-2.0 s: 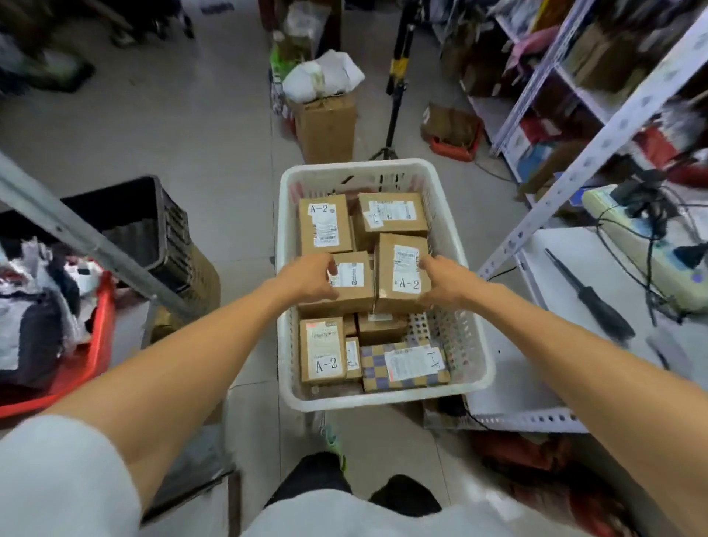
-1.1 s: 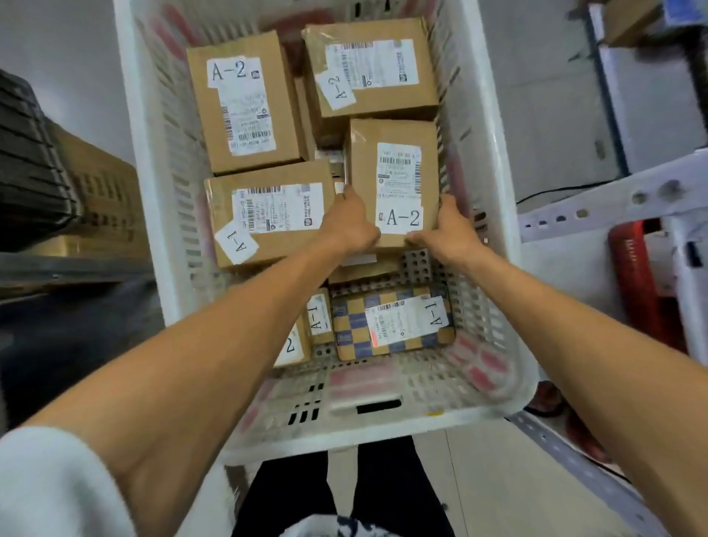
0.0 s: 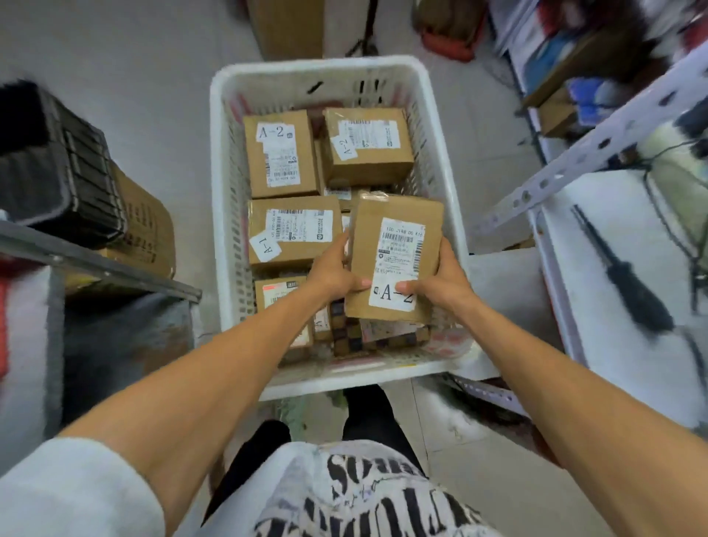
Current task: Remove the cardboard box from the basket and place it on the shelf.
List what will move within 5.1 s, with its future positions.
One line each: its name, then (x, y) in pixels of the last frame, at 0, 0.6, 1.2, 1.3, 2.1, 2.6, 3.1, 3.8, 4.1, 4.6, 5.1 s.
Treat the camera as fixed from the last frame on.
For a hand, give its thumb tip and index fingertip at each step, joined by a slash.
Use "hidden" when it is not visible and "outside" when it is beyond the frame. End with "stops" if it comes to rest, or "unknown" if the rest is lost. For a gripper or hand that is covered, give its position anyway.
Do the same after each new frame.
brown cardboard box labeled A-2: (395, 257) (357, 307) outside outside hidden hidden hidden hidden hidden hidden hidden
left hand: (373, 285)/(347, 228) (319, 347)/(286, 232) outside outside outside unknown
right hand: (397, 291)/(425, 240) (347, 372)/(433, 262) outside outside unknown

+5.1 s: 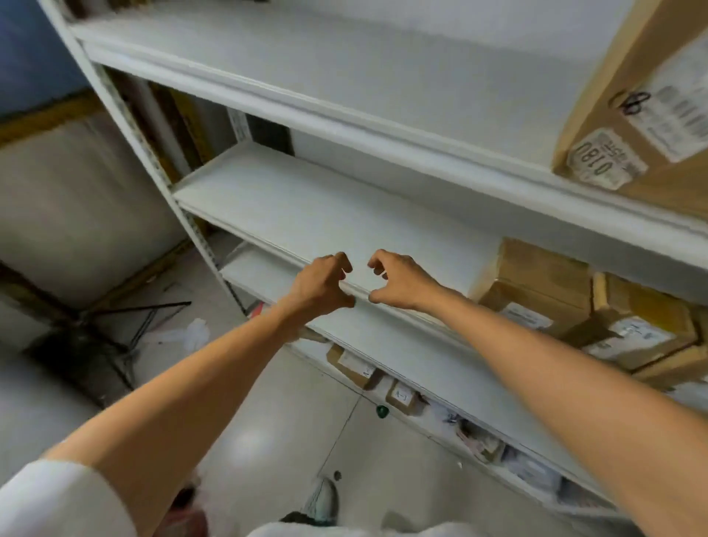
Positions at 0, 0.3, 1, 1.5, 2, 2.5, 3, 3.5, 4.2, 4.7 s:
left hand: (355, 300)/(348, 267) (226, 384)/(195, 351) unknown
right hand: (368, 296)/(370, 264) (249, 366)/(230, 329) unknown

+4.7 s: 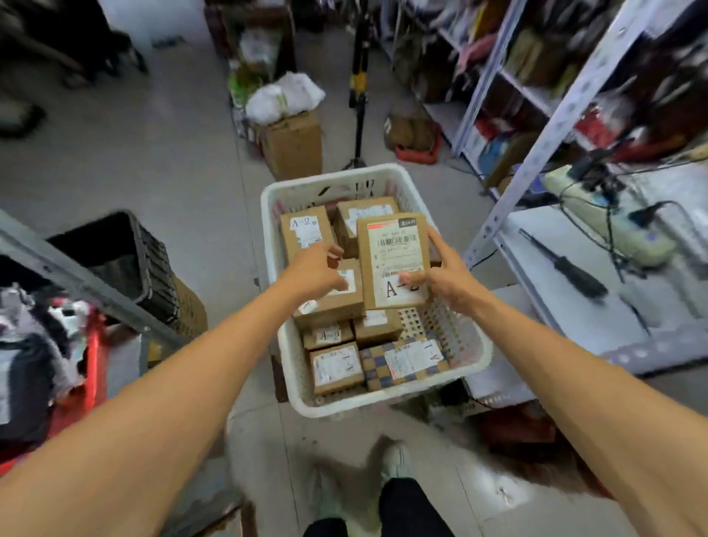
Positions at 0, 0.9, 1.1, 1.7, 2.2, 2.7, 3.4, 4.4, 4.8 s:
small A-2 cardboard box with red-marked label: (394, 260) outside outside hidden hidden hidden hidden hidden hidden
left hand: (348, 285)/(342, 254) (478, 533)/(480, 470) outside unknown
right hand: (400, 283)/(415, 226) outside outside unknown

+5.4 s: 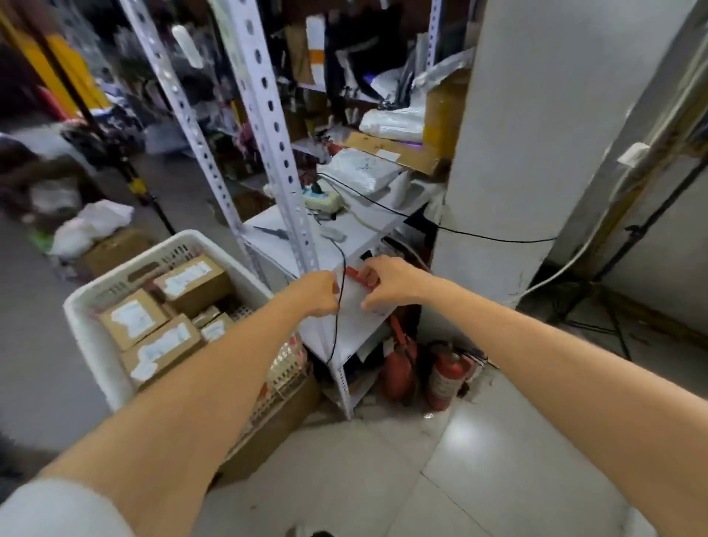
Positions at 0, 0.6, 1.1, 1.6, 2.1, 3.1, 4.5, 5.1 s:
brown cardboard box with tilted A-1 sticker: (161, 350) (161, 350) (161, 350) (161, 350) (182, 362) (128, 307) (321, 325) outside
left hand: (332, 310)/(330, 299) (138, 360)/(138, 350) (111, 356)/(111, 352) (145, 371)/(149, 372) (168, 372)/(157, 377) (118, 325)/(82, 307) (303, 358)/(269, 283) outside
right hand: (361, 305)/(364, 279) (176, 337)/(176, 312) (156, 334)/(153, 320) (165, 332)/(167, 318) (186, 335)/(205, 340) (136, 314)/(144, 281) (327, 354)/(367, 283) outside

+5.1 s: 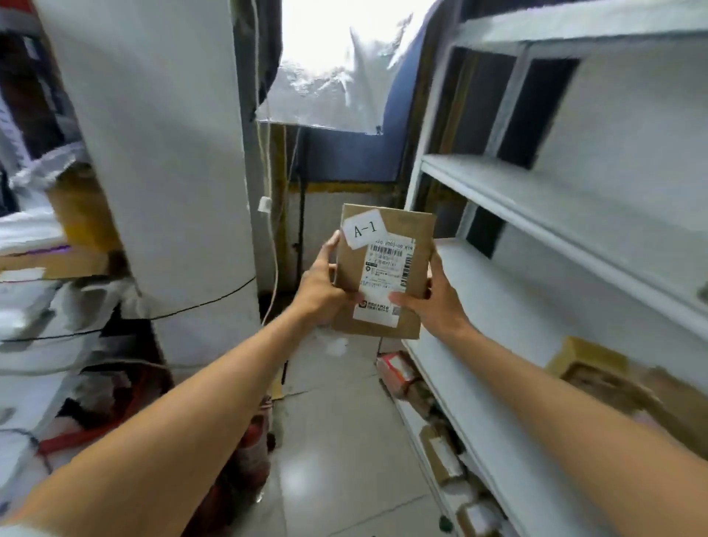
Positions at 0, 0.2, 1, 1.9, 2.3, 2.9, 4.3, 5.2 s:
brown cardboard box with tilted A-1 sticker: (383, 271) (459, 255) (661, 202) (692, 204) stops
left hand: (363, 298)/(342, 231) (430, 278)/(429, 210) (615, 220)/(619, 181) (637, 227)/(651, 190) (536, 230)/(554, 210) (354, 213)/(357, 199) outside outside
right hand: (387, 291)/(421, 241) (463, 279)/(519, 229) (655, 230)/outside outside (584, 225)/(597, 215) (380, 211)/(381, 198) outside outside

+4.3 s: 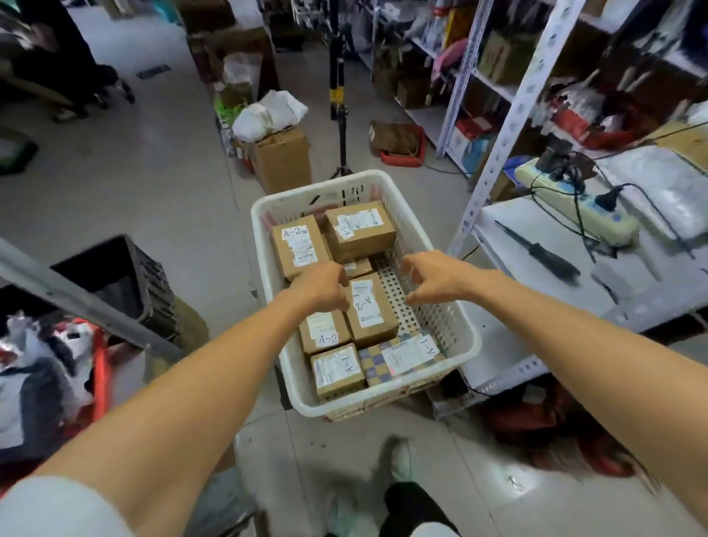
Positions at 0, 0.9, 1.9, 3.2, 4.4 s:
blue checkered cardboard box labeled A-1: (400, 358) (399, 354) (362, 303) (418, 240) hidden
left hand: (351, 307)/(346, 284) (366, 353)/(357, 347) (323, 308)/(316, 300) (317, 295)/(324, 277) unknown
right hand: (404, 300)/(401, 272) (410, 361)/(393, 333) (354, 308)/(375, 288) (418, 256)/(465, 182) unknown

